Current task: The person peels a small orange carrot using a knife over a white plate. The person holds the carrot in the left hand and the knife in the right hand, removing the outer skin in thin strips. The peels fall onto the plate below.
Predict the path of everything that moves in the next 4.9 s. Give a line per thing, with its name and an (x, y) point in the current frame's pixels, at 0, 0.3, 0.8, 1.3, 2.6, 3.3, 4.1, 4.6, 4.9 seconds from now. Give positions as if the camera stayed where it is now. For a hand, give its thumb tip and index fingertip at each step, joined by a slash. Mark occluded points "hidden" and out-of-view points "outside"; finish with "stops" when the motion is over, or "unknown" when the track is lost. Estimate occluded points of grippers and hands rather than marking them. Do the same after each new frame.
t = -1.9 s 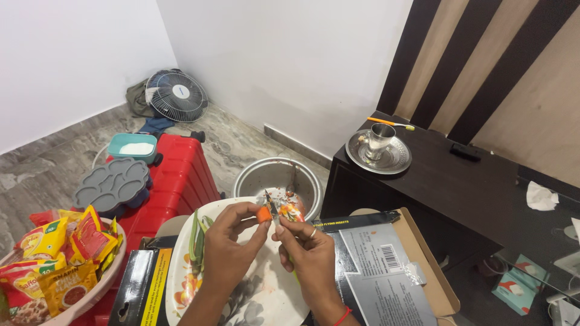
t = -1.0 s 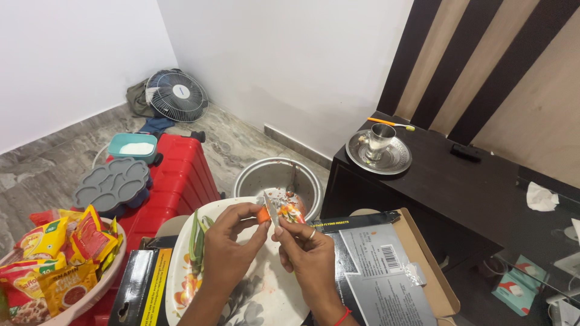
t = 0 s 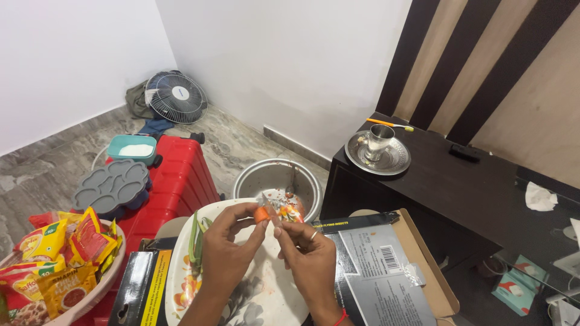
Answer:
left hand: (264, 224)/(255, 205) (263, 224)/(250, 203) (258, 219)/(256, 207) (258, 220)/(255, 207) (255, 219)/(252, 214) stops

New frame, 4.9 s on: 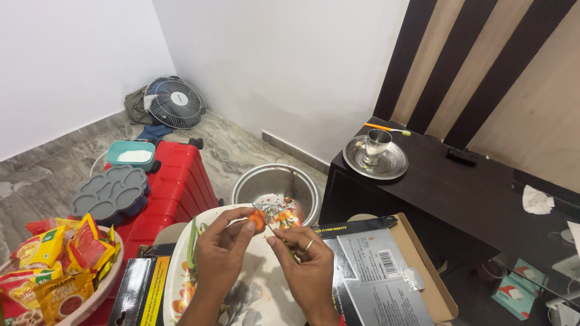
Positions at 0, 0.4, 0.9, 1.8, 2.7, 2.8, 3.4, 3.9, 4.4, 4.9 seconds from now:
left hand: (252, 225)/(253, 211) (250, 225)/(257, 208) (255, 232)/(255, 213) (252, 228)/(243, 212) (261, 234)/(254, 217) (260, 234)/(253, 218) (260, 234)/(253, 218) (261, 235)/(255, 219) (252, 230)/(245, 214) (259, 234)/(252, 218)

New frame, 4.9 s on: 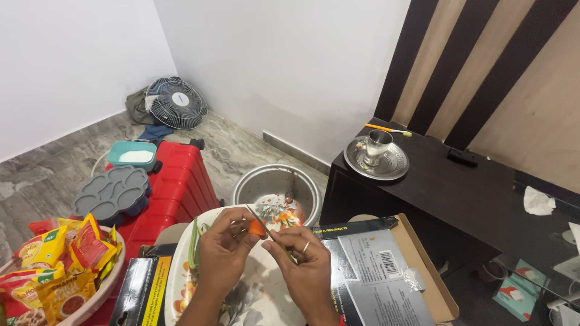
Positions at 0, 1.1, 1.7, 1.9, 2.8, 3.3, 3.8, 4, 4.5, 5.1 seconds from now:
small orange carrot piece: (256, 228) (245, 220) (250, 221) (250, 220) (248, 220) (256, 227) (254, 225) (258, 227) (257, 225) (253, 223)
left hand: (259, 234)/(253, 219) (247, 226)/(242, 211) (254, 231)/(248, 211) (256, 232)/(247, 212) (255, 231)/(246, 214) (260, 236)/(254, 218) (258, 234)/(252, 218) (261, 237)/(255, 221) (260, 235)/(254, 219) (258, 233)/(250, 217)

